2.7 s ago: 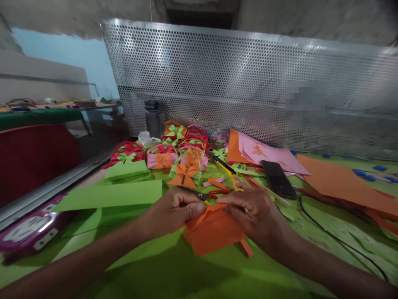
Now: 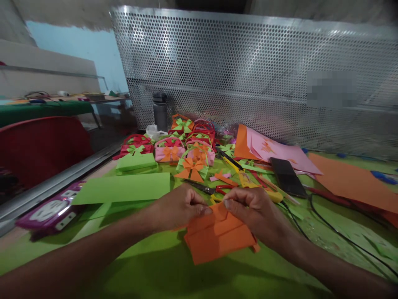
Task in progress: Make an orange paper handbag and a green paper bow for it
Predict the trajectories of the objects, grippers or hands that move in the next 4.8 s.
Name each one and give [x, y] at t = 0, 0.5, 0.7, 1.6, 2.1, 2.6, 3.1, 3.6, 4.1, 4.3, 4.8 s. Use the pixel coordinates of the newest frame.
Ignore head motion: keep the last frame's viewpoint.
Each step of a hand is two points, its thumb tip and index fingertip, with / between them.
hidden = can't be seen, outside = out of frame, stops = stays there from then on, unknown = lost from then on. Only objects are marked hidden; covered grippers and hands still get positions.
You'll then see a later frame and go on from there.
folded orange paper handbag: [219, 234] [222, 228] [218, 235] [216, 233] [212, 236] [209, 237] [208, 238] [213, 244] [224, 216] [225, 216] [223, 221]
left hand: [211, 212]/[192, 217] [216, 212]/[194, 216] [220, 210]/[197, 219] [211, 213]/[200, 223] [209, 215]/[197, 225] [208, 216]/[193, 221] [208, 218]/[194, 226] [211, 217]/[202, 231] unknown
right hand: [226, 201]/[228, 214] [228, 200]/[228, 211] [225, 205]/[226, 217] [227, 205]/[222, 216] [229, 209]/[225, 218] [237, 212]/[235, 225] [228, 207]/[226, 217] [222, 214]/[229, 228] [234, 193]/[238, 207] [233, 194]/[235, 208] [231, 197]/[237, 213]

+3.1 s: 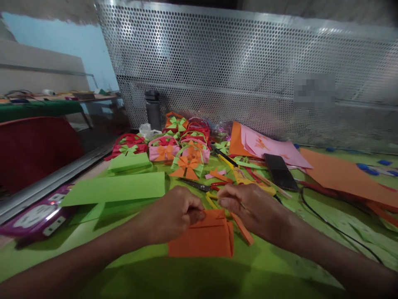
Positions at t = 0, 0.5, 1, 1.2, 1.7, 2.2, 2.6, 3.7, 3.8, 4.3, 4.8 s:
folded orange paper handbag: [203, 235] [208, 240] [219, 212] [219, 212] [218, 217] [219, 224] [220, 228] [219, 236] [219, 233] [218, 233] [222, 213]
left hand: [203, 215]/[189, 224] [206, 214]/[197, 228] unknown
right hand: [222, 204]/[221, 213] [216, 211]/[224, 224] [227, 189]/[232, 203] [227, 190]/[229, 204] [225, 193]/[231, 208] [218, 203]/[222, 216] [218, 207]/[227, 220] [218, 207]/[232, 218] [217, 206]/[233, 217] [215, 208]/[232, 214] [225, 192]/[231, 208]

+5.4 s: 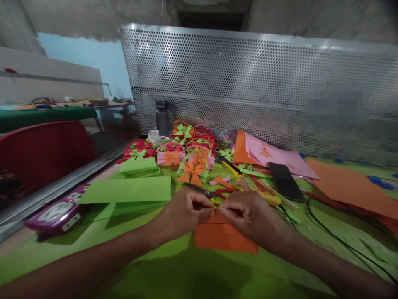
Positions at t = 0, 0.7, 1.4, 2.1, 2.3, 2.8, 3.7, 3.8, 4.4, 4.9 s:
folded orange paper handbag: [224, 232] [238, 214] [230, 198] [233, 195] [234, 196] [235, 196] [231, 200] [230, 199] [225, 192] [222, 191]
left hand: [218, 213]/[212, 222] [225, 196]/[227, 206] [218, 186]/[223, 196] [221, 182]/[220, 188] [220, 182]/[220, 189] [215, 181]/[220, 187] [218, 186]/[221, 195] [216, 184]/[221, 192] [215, 176]/[213, 183] [211, 174]/[208, 180]
right hand: [228, 209]/[243, 222] [241, 196]/[244, 208] [235, 187]/[242, 195] [238, 184]/[246, 195] [237, 185]/[241, 195] [238, 183]/[243, 195] [237, 188]/[236, 198] [237, 186]/[237, 195] [243, 180]/[240, 190] [246, 178]/[241, 188]

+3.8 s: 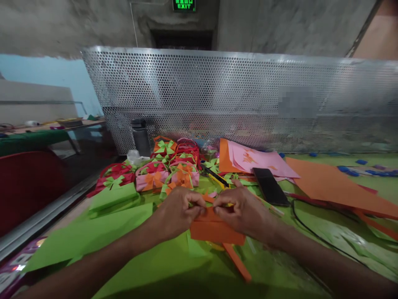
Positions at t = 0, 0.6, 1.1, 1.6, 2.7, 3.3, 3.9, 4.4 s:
folded orange paper handbag: [215, 226] [209, 219] [206, 217] [208, 212] [189, 198] [185, 192] [193, 215] [188, 196]
left hand: [199, 210]/[205, 218] [196, 202]/[195, 210] [193, 199]/[190, 207] [194, 188]/[197, 197] [164, 193]/[207, 199] [167, 197]/[196, 191] [182, 227]/[197, 193] [164, 203]/[200, 194]
right hand: [221, 208]/[222, 219] [226, 201]/[225, 213] [230, 197]/[226, 208] [222, 193]/[224, 204] [216, 192]/[213, 199] [219, 199]/[219, 200] [217, 209]/[215, 208] [211, 216]/[207, 210]

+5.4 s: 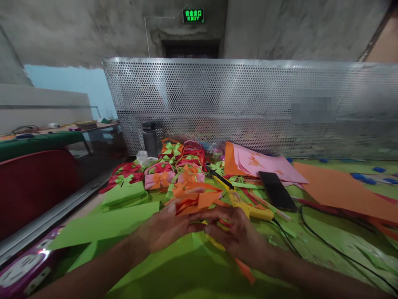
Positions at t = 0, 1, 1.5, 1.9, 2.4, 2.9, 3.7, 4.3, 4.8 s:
folded orange paper handbag: [199, 200] [202, 210] [204, 212] [209, 219] [206, 216] [208, 218] [204, 213] stops
left hand: [176, 205]/[206, 199] [185, 217]/[204, 192] [188, 214]/[201, 194] [198, 222]/[209, 199] [197, 214]/[211, 202] unknown
right hand: [208, 226]/[197, 226] [212, 221]/[206, 226] [209, 229]/[207, 236] [205, 240]/[193, 235] [203, 241]/[194, 243] [198, 243]/[189, 234] [204, 235]/[212, 254] [206, 236]/[209, 252] [207, 235]/[202, 247]

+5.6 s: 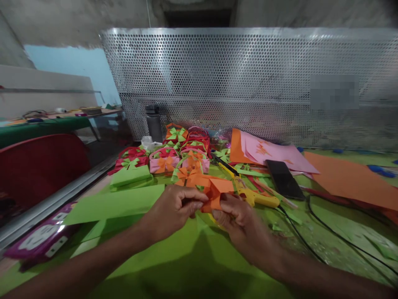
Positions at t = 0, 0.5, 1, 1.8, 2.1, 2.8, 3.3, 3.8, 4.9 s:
folded orange paper handbag: [213, 194] [213, 194] [212, 196] [215, 200] [215, 198] [218, 201] [216, 196] [220, 191] [217, 190]
left hand: [201, 204]/[209, 204] [199, 201]/[207, 203] [204, 200]/[200, 208] [209, 202]/[204, 220] [210, 202]/[206, 218] [210, 202]/[206, 220] [209, 200]/[208, 217] [213, 208]/[213, 211] [211, 211]/[212, 231]
right hand: [214, 210]/[220, 227] [214, 213]/[212, 227] [213, 216]/[210, 228] [211, 223]/[209, 232] [211, 222]/[205, 230] [213, 222]/[209, 232] [214, 217]/[207, 226] [218, 213]/[210, 219] [215, 209]/[214, 235]

